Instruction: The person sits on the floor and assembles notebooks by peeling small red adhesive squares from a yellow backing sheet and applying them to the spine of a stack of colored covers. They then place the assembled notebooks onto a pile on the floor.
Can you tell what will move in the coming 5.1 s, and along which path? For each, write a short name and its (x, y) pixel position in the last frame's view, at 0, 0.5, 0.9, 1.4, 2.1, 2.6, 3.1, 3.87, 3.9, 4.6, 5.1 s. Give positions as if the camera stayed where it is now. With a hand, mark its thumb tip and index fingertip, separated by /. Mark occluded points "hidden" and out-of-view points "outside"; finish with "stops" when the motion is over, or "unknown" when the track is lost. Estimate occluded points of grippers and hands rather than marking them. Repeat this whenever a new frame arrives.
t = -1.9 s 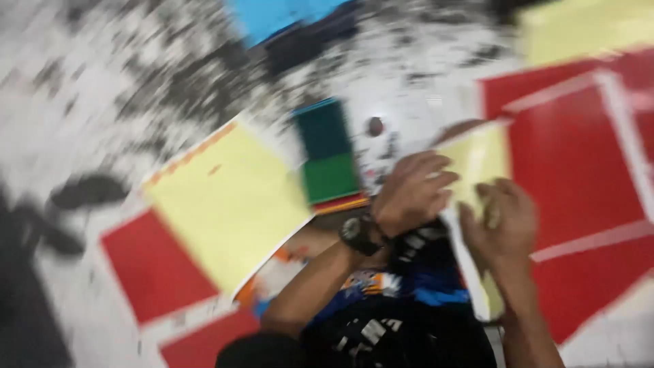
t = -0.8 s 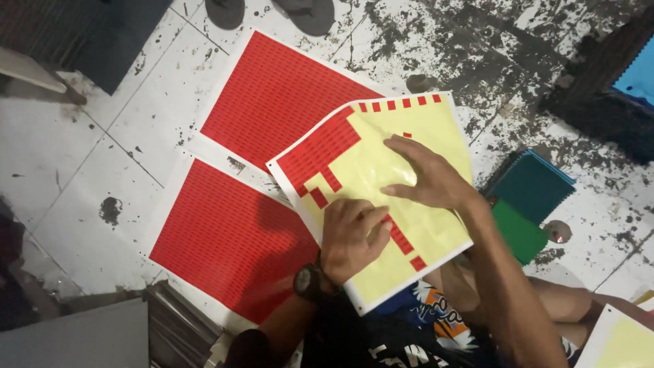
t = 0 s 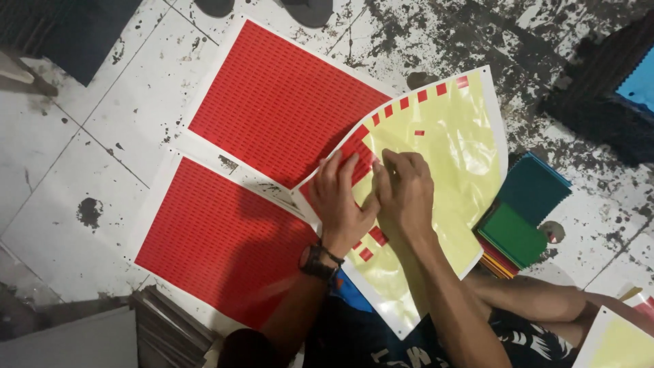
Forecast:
left hand: (372, 198)/(356, 156) (385, 172)/(385, 142) (381, 171)/(378, 149) (374, 163)/(367, 138) (373, 150)/(350, 124) (368, 158)/(356, 121) (376, 153)/(340, 113) (365, 153)/(347, 116) (366, 152)/(349, 117) (356, 139)/(316, 108) (363, 136)/(328, 103)
right hand: (373, 165)/(385, 156) (380, 158)/(394, 146) (388, 160)/(392, 150) (378, 153)/(387, 145) (383, 153)/(392, 137) (372, 148)/(379, 139) (384, 163)/(377, 148) (367, 141)/(373, 135) (367, 142)/(372, 135) (368, 126)/(384, 115) (371, 127)/(378, 128)

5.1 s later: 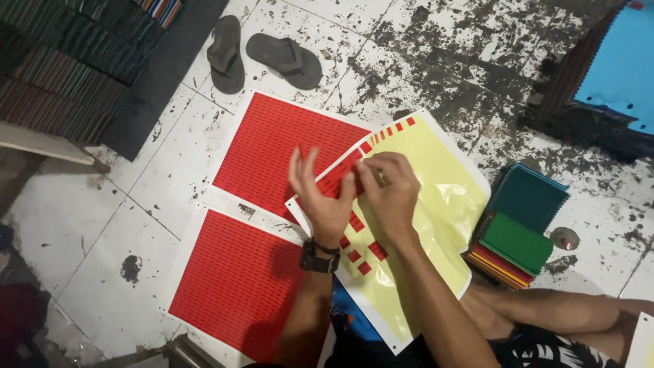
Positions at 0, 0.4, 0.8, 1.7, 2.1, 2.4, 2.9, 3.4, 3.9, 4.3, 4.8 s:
yellow backing sheet with few red stickers: (394, 222) (392, 222) (394, 226) (425, 194) (425, 194) (439, 178) (373, 197) (369, 179) stops
small red sticker: hidden hidden hidden hidden hidden hidden hidden hidden (544, 182) (539, 189) (531, 179)
left hand: (350, 171)/(315, 148) (299, 173)/(290, 146) (348, 177)/(316, 141) (317, 157)/(310, 137) (521, 152)/(531, 150) (559, 171)/(556, 180) (540, 145)/(529, 156) (562, 163)/(562, 185) (550, 162)/(546, 181) (535, 191)/(536, 185) (513, 176)/(514, 175)
right hand: (355, 163)/(361, 163) (318, 206)/(338, 170) (356, 162)/(366, 151) (351, 209)/(357, 206) (512, 206)/(540, 186) (541, 232)/(548, 203) (336, 305)/(354, 284) (515, 231)/(512, 217) (553, 190)/(550, 189) (545, 196)/(541, 196) (538, 186)/(535, 189)

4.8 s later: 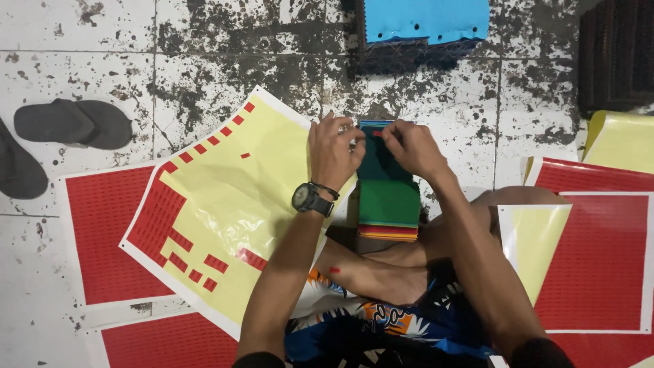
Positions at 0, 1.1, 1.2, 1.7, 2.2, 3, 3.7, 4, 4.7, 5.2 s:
small red sticker: hidden hidden hidden (352, 133) (369, 143) (378, 132) (377, 124) (381, 118) (380, 117) hidden
left hand: (360, 140)/(360, 137) (360, 147)/(366, 136) (358, 145)/(364, 127) (343, 143)/(348, 117) (356, 148)/(374, 123) (353, 145)/(357, 119) (360, 153)/(367, 123) (362, 154)/(368, 122) (356, 149)/(359, 121) (364, 145)/(363, 139)
right hand: (385, 137)/(386, 139) (382, 137)/(383, 127) (384, 134)/(386, 130) (386, 138)/(387, 140) (375, 150)/(374, 147) (386, 138)/(382, 137) (375, 146)/(380, 128) (379, 143)/(385, 121) (378, 140)/(384, 119) (379, 138)/(374, 118)

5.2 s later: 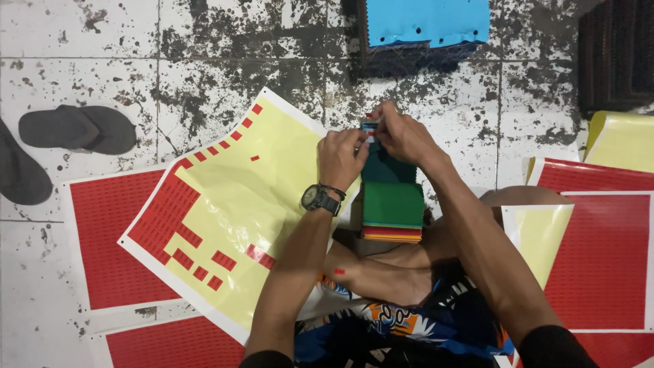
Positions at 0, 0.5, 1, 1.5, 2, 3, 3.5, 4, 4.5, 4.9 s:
small red sticker: hidden hidden hidden hidden hidden (358, 137) (375, 143) (375, 134) stops
left hand: (367, 146)/(366, 140) (367, 145)/(369, 138) (355, 141)/(359, 135) (356, 142)/(362, 137) (357, 141)/(371, 135) (347, 139)/(350, 112) (364, 141)/(365, 119) (363, 144)/(364, 140) (370, 149)/(373, 139) (352, 134)/(355, 125)
right hand: (382, 139)/(377, 119) (380, 136)/(380, 116) (382, 160)/(383, 139) (379, 139)/(376, 139) (378, 135)/(378, 138) (386, 134)/(392, 140) (383, 150)/(380, 149) (381, 137)/(382, 141) (380, 140)/(391, 129) (385, 134)/(392, 136)

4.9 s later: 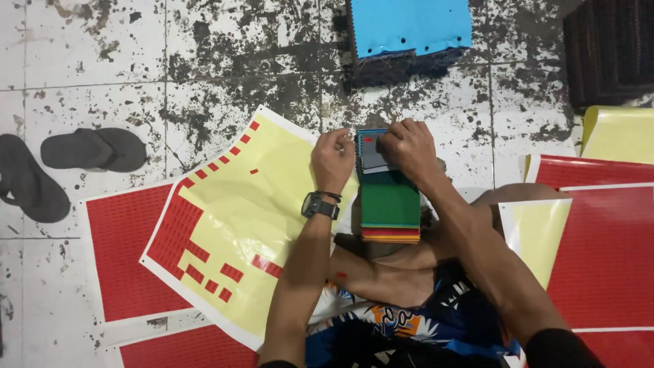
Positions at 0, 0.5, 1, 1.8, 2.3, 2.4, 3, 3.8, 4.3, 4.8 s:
small red sticker: hidden hidden hidden hidden hidden hidden hidden hidden (361, 170) (368, 143)
left hand: (346, 142)/(349, 133) (341, 139)/(345, 132) (342, 129)/(355, 126) (361, 153)/(357, 148) (361, 157)/(364, 149) (362, 155)/(367, 147) (357, 150)/(359, 142) (346, 133)/(353, 130) (351, 131)/(357, 128) (364, 156)/(357, 151)
right hand: (379, 141)/(386, 142) (382, 142)/(386, 144) (368, 175)/(364, 162) (378, 148)/(377, 149) (373, 142)/(379, 147) (372, 144)/(379, 148) (382, 143)/(386, 140) (376, 175)/(378, 166) (367, 172)/(365, 169) (373, 144)/(377, 146)

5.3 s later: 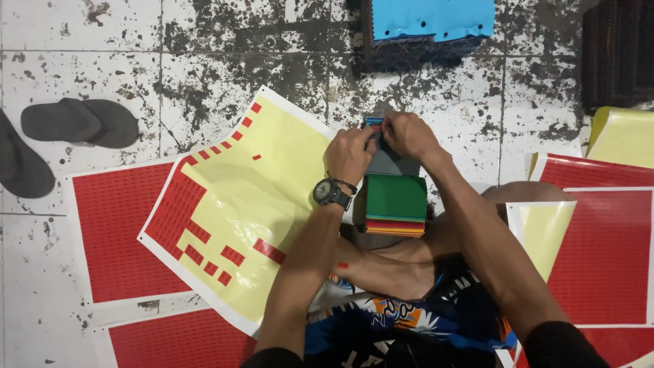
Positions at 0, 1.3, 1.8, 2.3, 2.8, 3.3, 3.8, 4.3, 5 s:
yellow backing sheet with few red stickers: (247, 210) (247, 210) (247, 210) (247, 210) (275, 230) (284, 240) (283, 240) (270, 249) (270, 249)
left hand: (372, 140)/(370, 137) (364, 142)/(379, 141) (368, 129)/(366, 130) (305, 183)/(314, 171) (243, 274)/(217, 253) (270, 292)/(238, 276) (264, 279)/(230, 260) (216, 264)/(213, 256) (242, 264)/(203, 249)
right hand: (387, 134)/(387, 133) (397, 168)/(392, 157) (389, 168)/(386, 161) (350, 169)/(330, 155) (251, 244)/(249, 227) (203, 224)/(199, 208) (205, 207)/(200, 209) (238, 254)/(223, 246) (231, 236)/(229, 233)

